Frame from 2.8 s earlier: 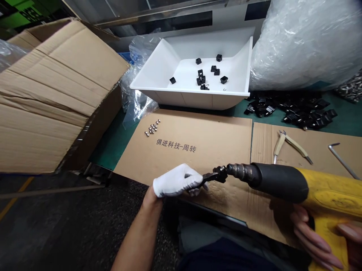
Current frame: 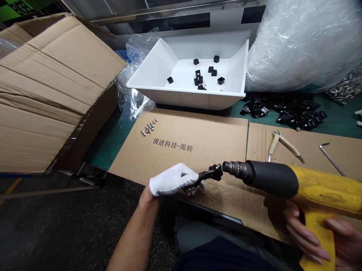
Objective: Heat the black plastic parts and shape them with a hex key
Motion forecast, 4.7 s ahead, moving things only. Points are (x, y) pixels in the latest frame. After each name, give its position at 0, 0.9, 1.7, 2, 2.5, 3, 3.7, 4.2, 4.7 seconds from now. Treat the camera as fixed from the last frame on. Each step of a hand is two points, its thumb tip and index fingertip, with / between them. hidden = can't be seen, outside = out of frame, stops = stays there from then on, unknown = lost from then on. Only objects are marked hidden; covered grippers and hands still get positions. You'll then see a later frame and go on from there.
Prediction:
yellow and black heat gun: (311, 190) (320, 189) (320, 188) stops
red and black handled pliers: (203, 176) (211, 167) (215, 168) (215, 168) (216, 167) (217, 167) (211, 168) stops
small black plastic part: (216, 172) (218, 155) (221, 156) stops
left hand: (199, 178)/(202, 190) (217, 170)/(211, 168) (219, 171)/(212, 166) (220, 171)/(211, 167) (221, 170)/(212, 166) (220, 170)/(211, 165) (216, 173)/(213, 168) stops
right hand: (327, 221)/(300, 219) (333, 221)/(300, 216) (336, 221)/(300, 216) (334, 221)/(300, 215) (333, 220)/(301, 215) (334, 220)/(301, 215) (336, 220)/(303, 215) (333, 219)/(303, 213) (337, 221)/(304, 214)

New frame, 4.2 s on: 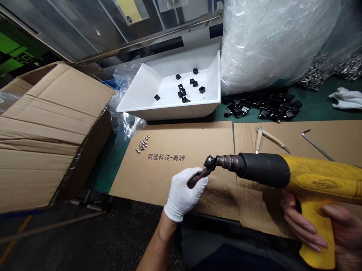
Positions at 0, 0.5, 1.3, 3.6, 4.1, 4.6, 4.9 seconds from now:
yellow and black heat gun: (304, 178) (304, 176) (304, 177) outside outside hidden hidden
red and black handled pliers: (202, 174) (202, 173) (202, 173) hidden hidden (218, 216) (217, 219)
small black plastic part: (210, 163) (211, 162) (211, 161) hidden hidden (223, 202) (223, 205)
metal hex key: (316, 146) (316, 146) (316, 146) (316, 146) (309, 143) (272, 176) (235, 197)
right hand: (322, 207)/(294, 206) (325, 208)/(294, 206) (324, 208)/(294, 206) outside (307, 142)/(310, 144) (284, 190)/(271, 172) (242, 206)/(228, 193)

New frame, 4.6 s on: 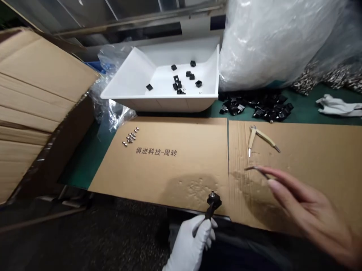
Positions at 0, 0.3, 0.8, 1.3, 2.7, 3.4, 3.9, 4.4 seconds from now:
red and black handled pliers: (209, 214) (207, 216) (208, 219) (209, 218) (213, 221) stops
small black plastic part: (214, 199) (213, 202) (215, 203) (216, 203) (217, 206) (218, 205) (220, 206) (222, 208)
metal hex key: (264, 175) (227, 195) (228, 193) (229, 198) (228, 207) (228, 211) (231, 210) (236, 209)
left hand: (210, 220)/(217, 231) (209, 219)/(209, 235) (209, 219)/(209, 234) (210, 219)/(206, 236) (214, 222)/(214, 242) (216, 223)/(218, 243) (215, 223)/(217, 236) (215, 223)/(214, 232)
right hand: (275, 188)/(263, 171) (234, 204)/(220, 191) (234, 200)/(222, 190) (234, 204)/(221, 191) (234, 219)/(224, 196) (229, 228)/(226, 203) (235, 225)/(228, 200) (239, 218)/(229, 199)

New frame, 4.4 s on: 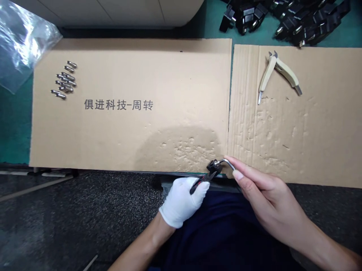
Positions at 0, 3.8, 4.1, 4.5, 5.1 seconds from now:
red and black handled pliers: (205, 178) (147, 36) (183, 117) (191, 132) (202, 152)
small black plastic part: (214, 167) outside stops
metal hex key: (234, 168) (307, 122) (301, 122) (300, 124) (299, 124)
left hand: (206, 182)/(205, 188) (161, 48)/(157, 57) (185, 137)/(183, 123) unknown
right hand: (237, 177)/(225, 158) (311, 129)/(299, 127) (303, 128)/(295, 126) (304, 130)/(297, 131) (302, 129)/(297, 130)

